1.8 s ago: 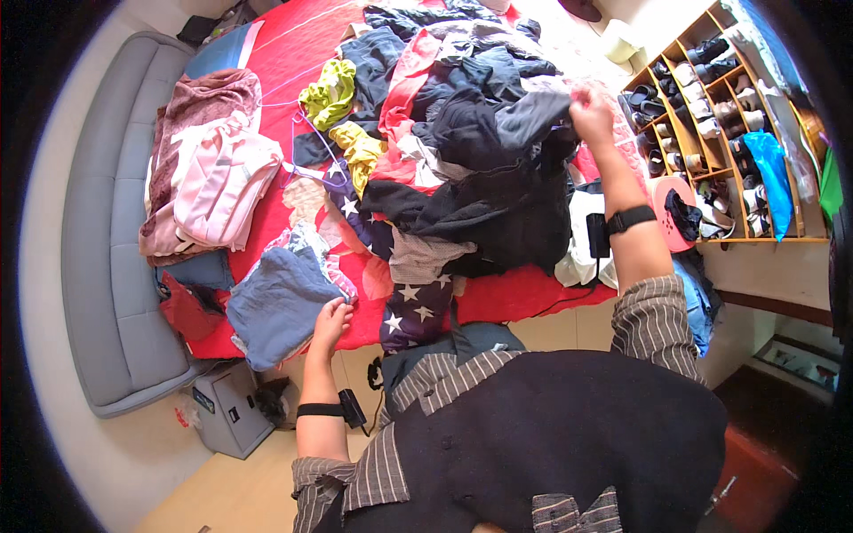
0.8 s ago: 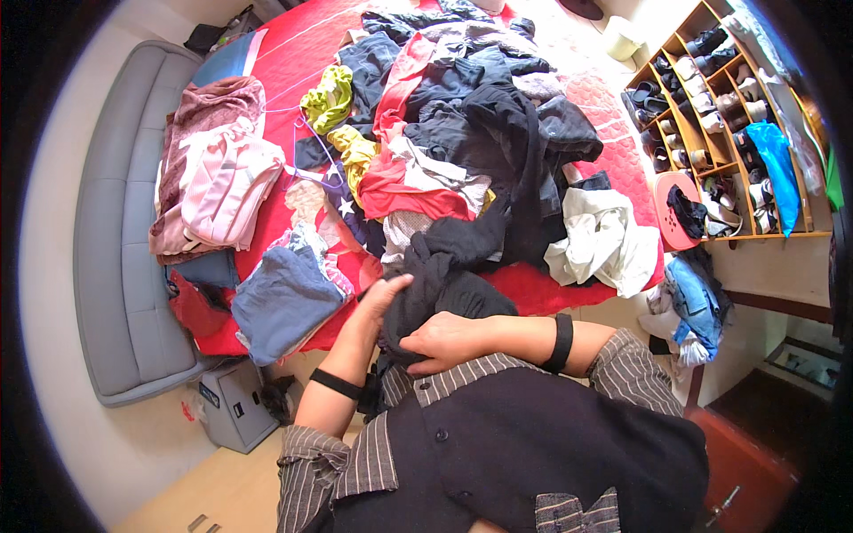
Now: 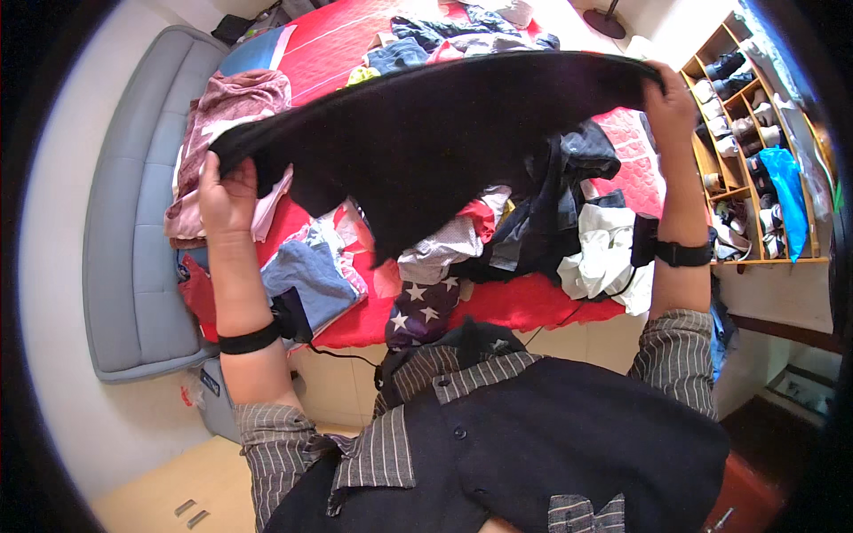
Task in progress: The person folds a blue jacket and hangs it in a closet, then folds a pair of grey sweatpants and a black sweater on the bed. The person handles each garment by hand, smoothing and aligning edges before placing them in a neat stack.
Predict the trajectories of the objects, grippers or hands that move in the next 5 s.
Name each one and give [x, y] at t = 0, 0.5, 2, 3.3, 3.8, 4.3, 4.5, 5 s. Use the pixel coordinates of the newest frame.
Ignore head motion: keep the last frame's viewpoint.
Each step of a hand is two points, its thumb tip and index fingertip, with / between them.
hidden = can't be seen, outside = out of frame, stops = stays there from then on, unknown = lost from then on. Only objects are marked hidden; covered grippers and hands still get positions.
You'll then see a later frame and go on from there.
black ribbed sweater: [433, 140] [495, 210] [455, 256] [459, 235] [390, 267] [168, 179] [161, 210] [249, 223]
left hand: [210, 156]/[223, 143] [334, 271]/[340, 270] [335, 308]/[343, 300] [472, 324]/[471, 295] [274, 328]/[281, 294] unknown
right hand: [648, 81]/[646, 65] [614, 276]/[612, 265] [575, 348]/[582, 344] [473, 331]/[462, 290] [461, 252]/[458, 239] outside unknown

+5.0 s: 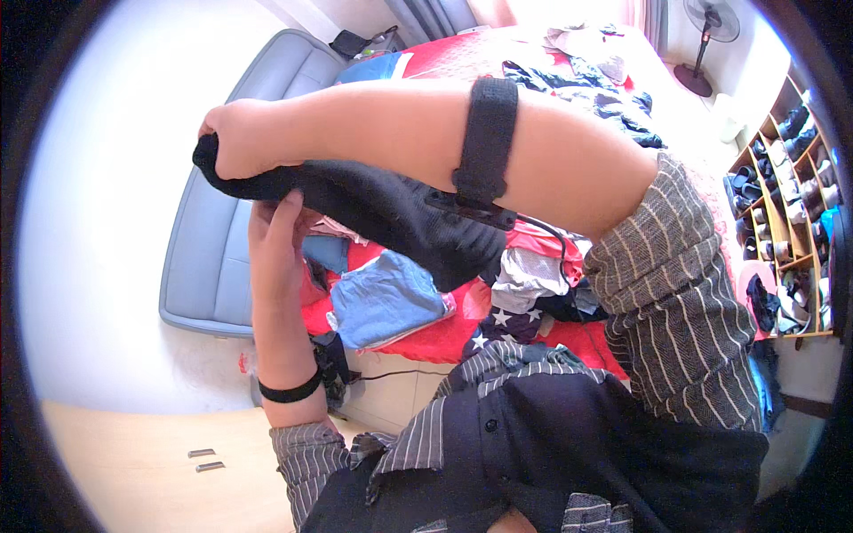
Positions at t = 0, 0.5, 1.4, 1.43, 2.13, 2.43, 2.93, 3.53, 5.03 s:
black ribbed sweater: [386, 213] [386, 197] [356, 131] [359, 134] [441, 46] [510, 154] [536, 274] [535, 284] [530, 290]
left hand: [284, 190]/[288, 173] [272, 207]/[260, 187] [161, 200]/[163, 184] [163, 201]/[165, 185] [257, 96]/[261, 77] [391, 224]/[405, 201] [458, 376]/[461, 374] [453, 387]/[464, 374] [437, 397]/[441, 401]
right hand: [232, 162]/[213, 150] [397, 86]/[386, 80] outside/[420, 10] [404, 5]/[419, 15] outside [644, 169]/[624, 154] [605, 395]/[604, 392] [598, 388]/[597, 376] [585, 396]/[601, 400]

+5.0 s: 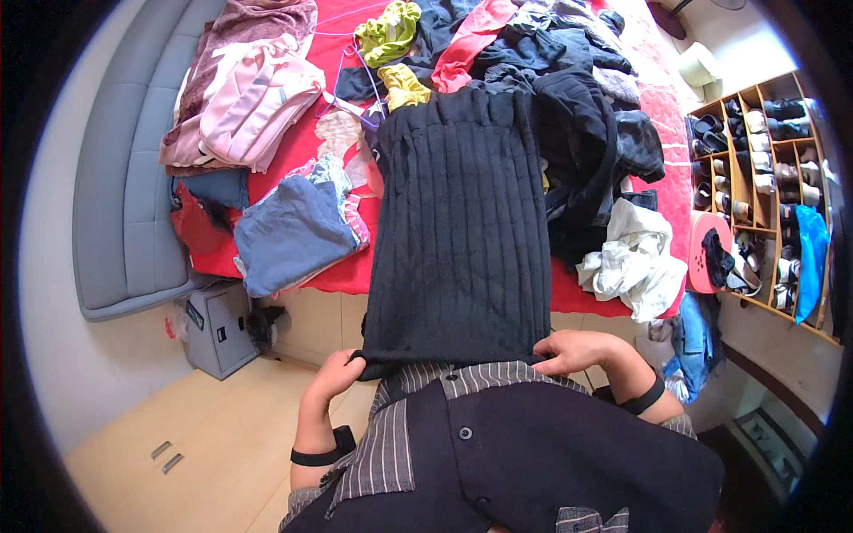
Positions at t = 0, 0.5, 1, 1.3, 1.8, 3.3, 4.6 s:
black ribbed sweater: [460, 229] [448, 189] outside [209, 16] outside [456, 206] [456, 235]
left hand: [359, 362]/[364, 363] [304, 278]/[300, 260] unknown
right hand: [531, 371]/[548, 367] [608, 219]/[608, 196] unknown

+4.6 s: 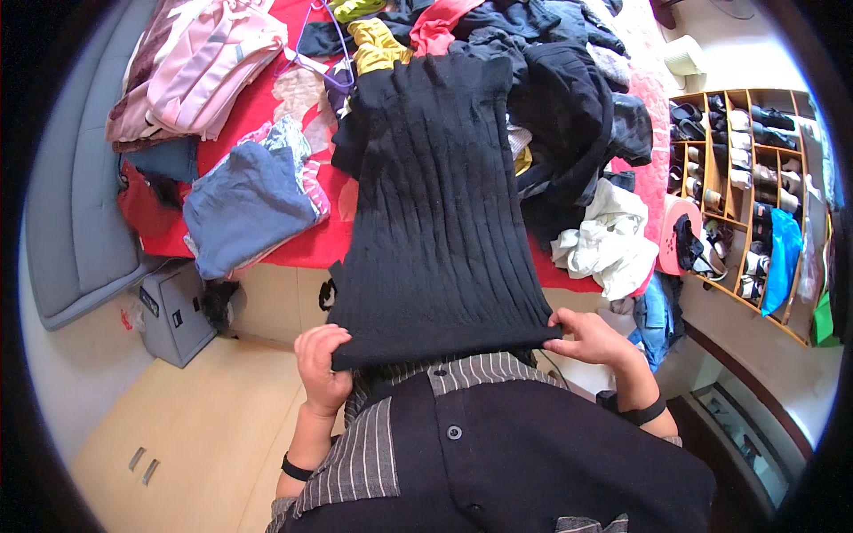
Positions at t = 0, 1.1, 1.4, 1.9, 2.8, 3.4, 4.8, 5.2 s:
black ribbed sweater: [437, 213] [432, 198] [429, 199] [430, 204] [433, 210] [428, 97] [485, 37] outside
left hand: [339, 359]/[344, 341] [330, 293]/[361, 280] [327, 313]/[338, 281] [328, 309]/[357, 290] [359, 360]/[355, 343] [254, 73]/[264, 55] outside unknown
right hand: [550, 348]/[557, 326] [511, 261]/[488, 262] [500, 316]/[505, 308] [524, 251]/[495, 253] [534, 335]/[532, 309] [603, 47]/[589, 32] [639, 10]/[633, 18] [743, 37]/[730, 31]

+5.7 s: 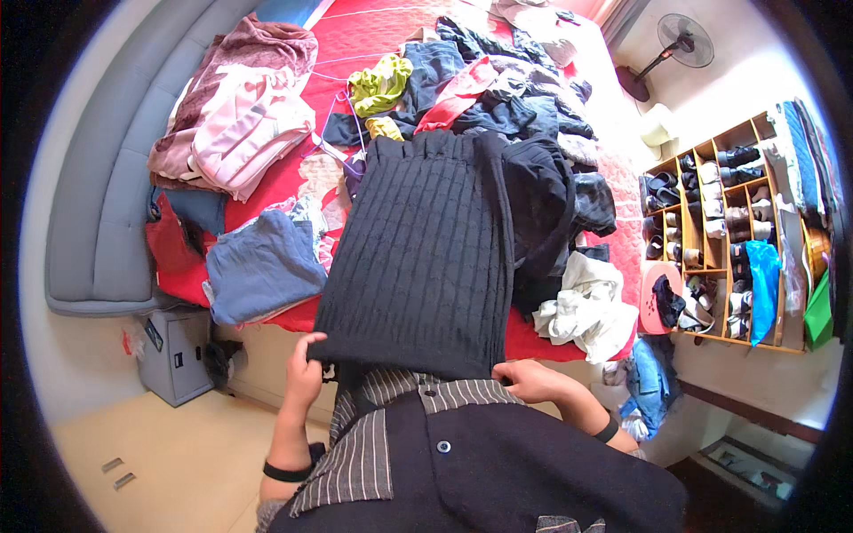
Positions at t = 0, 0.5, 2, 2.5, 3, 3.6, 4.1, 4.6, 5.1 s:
black ribbed sweater: [424, 253] [422, 262] [415, 267] [411, 272] [417, 217] [435, 205] [430, 216] [357, 275] [217, 244]
left hand: [313, 360]/[324, 338] [319, 371]/[326, 350] [307, 376]/[314, 354] [290, 394]/[299, 382] [284, 286]/[294, 273] [364, 225]/[370, 239] [341, 207]/[354, 207] [248, 275]/[258, 270] [147, 300]/[152, 296]
right hand: [495, 393]/[499, 383] [494, 392]/[501, 378] [480, 394]/[491, 381] [477, 402]/[482, 409] [492, 267]/[489, 281] [490, 252]/[483, 264] [492, 274]/[482, 272] [460, 297]/[442, 281] [264, 203]/[266, 206]

